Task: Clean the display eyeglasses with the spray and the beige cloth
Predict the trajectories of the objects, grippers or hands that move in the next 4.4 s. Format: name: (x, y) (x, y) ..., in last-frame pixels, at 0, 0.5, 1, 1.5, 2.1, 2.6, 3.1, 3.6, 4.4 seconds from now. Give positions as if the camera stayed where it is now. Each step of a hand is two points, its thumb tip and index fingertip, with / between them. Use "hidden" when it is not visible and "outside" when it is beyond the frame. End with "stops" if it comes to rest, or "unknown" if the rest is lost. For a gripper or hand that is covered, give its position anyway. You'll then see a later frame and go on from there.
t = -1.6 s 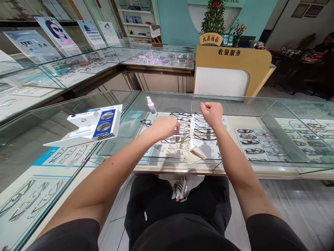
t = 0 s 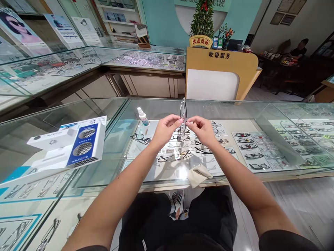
thin half-rim eyeglasses: (183, 117) (181, 113) (180, 113) (177, 113) (173, 111) (185, 116) (195, 112) (204, 106) (182, 119)
small white spray bottle: (143, 117) (143, 117) (143, 117) (143, 117) (143, 117) (143, 117) (141, 114) (147, 105) (167, 125)
left hand: (185, 120)/(182, 121) (179, 116)/(178, 119) (181, 117)/(179, 120) (178, 115)/(177, 117) (177, 114)/(175, 116) (185, 121)/(186, 121) (151, 114)/(139, 104) (156, 107)/(153, 104) (167, 109)/(171, 132)
right hand: (185, 123)/(187, 125) (201, 113)/(200, 114) (194, 120)/(191, 110) (191, 122)/(187, 116) (184, 126)/(185, 116) (183, 127)/(181, 122) (193, 119)/(189, 118) (202, 111)/(199, 117) (185, 125)/(179, 129)

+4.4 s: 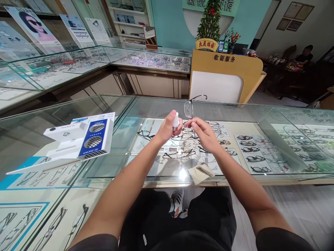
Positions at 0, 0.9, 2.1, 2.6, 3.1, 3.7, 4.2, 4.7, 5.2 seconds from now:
thin half-rim eyeglasses: (189, 117) (199, 113) (202, 112) (203, 111) (208, 110) (209, 108) (210, 109) (209, 110) (197, 115)
small white spray bottle: (175, 122) (181, 126) (132, 110) (134, 111) stops
beige cleaning cloth: (201, 173) (201, 173) (201, 173) (201, 173) (201, 173) (205, 170) (197, 149) (179, 108) (187, 111)
left hand: (176, 107)/(177, 129) (187, 116)/(181, 135) (138, 113)/(136, 111) unknown
right hand: (192, 123)/(185, 127) (200, 115)/(194, 118) (204, 112)/(199, 115) (205, 111)/(200, 115) (210, 107)/(203, 112) (211, 106)/(203, 111) (212, 108)/(205, 111) (209, 110)/(201, 114) (197, 117)/(192, 123)

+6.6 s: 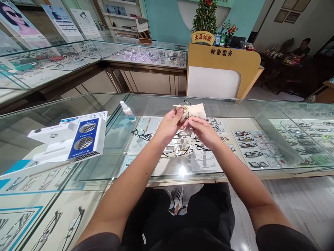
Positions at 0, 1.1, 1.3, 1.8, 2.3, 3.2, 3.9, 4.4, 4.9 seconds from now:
thin half-rim eyeglasses: (186, 117) (186, 119) (187, 118) (188, 117) (185, 117) (187, 118) (185, 117) (185, 119) (195, 110)
beige cleaning cloth: (191, 113) (190, 111) (190, 113) (192, 113) (187, 115) (191, 113) (188, 108) (186, 110) (185, 107)
left hand: (187, 106)/(185, 117) (191, 114)/(185, 115) (193, 112)/(187, 115) (190, 110)/(187, 119) (187, 107)/(184, 116) (192, 113)/(187, 118) (186, 108)/(187, 111) (180, 100)/(186, 112) (180, 100)/(188, 105)
right hand: (188, 120)/(184, 127) (187, 120)/(184, 128) (188, 119)/(186, 127) (188, 120)/(186, 128) (184, 124)/(181, 129) (188, 120)/(185, 127) (187, 120)/(184, 127) (184, 123)/(182, 128) (198, 113)/(193, 116)

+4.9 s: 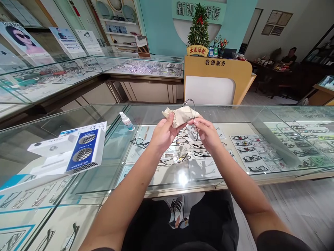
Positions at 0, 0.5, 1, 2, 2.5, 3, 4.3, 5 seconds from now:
thin half-rim eyeglasses: (190, 118) (194, 117) (190, 117) (191, 120) (192, 119) (193, 120) (200, 117) (200, 116)
beige cleaning cloth: (181, 116) (187, 128) (189, 132) (187, 136) (187, 135) (192, 135) (174, 122) (150, 120)
left hand: (175, 110)/(184, 114) (188, 122)/(194, 126) (192, 124)/(193, 127) (190, 122)/(192, 128) (193, 125)/(190, 129) (192, 129)/(189, 134) (170, 109)/(173, 120) (148, 115)/(144, 111)
right hand: (193, 121)/(189, 124) (194, 119)/(189, 120) (189, 122)/(183, 122) (189, 123)/(191, 127) (190, 122)/(191, 125) (192, 122)/(193, 124) (199, 117)/(199, 120) (202, 116)/(204, 119)

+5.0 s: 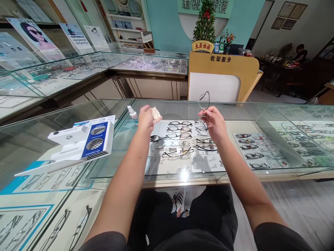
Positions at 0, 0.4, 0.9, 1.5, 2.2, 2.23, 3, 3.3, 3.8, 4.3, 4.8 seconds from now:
thin half-rim eyeglasses: (204, 110) (194, 111) (189, 115) (185, 55) (182, 63) (183, 63) (189, 61) (189, 63) (194, 60) (194, 62) (189, 64)
left hand: (154, 110)/(149, 106) (183, 115)/(172, 96) (193, 123)/(183, 107) (174, 64)/(154, 41) (175, 71)/(154, 49) (176, 71)/(154, 49) (178, 69)/(162, 44) (179, 69)/(162, 45) (177, 67)/(166, 50) (177, 70)/(167, 59) (180, 71)/(163, 57)
right hand: (206, 111)/(207, 114) (200, 115)/(201, 120) (198, 117)/(199, 123) (205, 75)/(216, 54) (198, 75)/(206, 62) (198, 75)/(206, 62) (206, 74)/(212, 60) (205, 74)/(211, 60) (208, 70)/(219, 51) (209, 69)/(219, 51) (205, 75)/(211, 58)

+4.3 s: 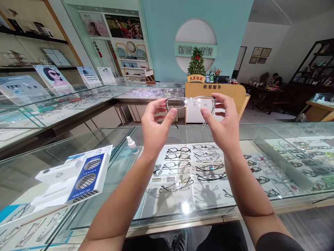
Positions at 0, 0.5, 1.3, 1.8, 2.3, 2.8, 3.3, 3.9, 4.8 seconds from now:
thin half-rim eyeglasses: (190, 103) (185, 105) (184, 100) (178, 103) (174, 102) (178, 102) (178, 104) (177, 109) (182, 113)
left hand: (176, 110)/(167, 101) (178, 111)/(164, 101) (178, 114)/(159, 95) (173, 111)/(152, 97) (171, 112)/(146, 98) (174, 112)/(153, 97) (174, 112)/(156, 96) (181, 117)/(166, 97) (188, 121)/(172, 98)
right hand: (202, 109)/(209, 95) (199, 112)/(203, 98) (197, 111)/(206, 90) (191, 115)/(198, 92) (193, 111)/(198, 95) (203, 104)/(198, 101) (203, 104)/(192, 102) (198, 110)/(194, 109) (188, 118)/(188, 121)

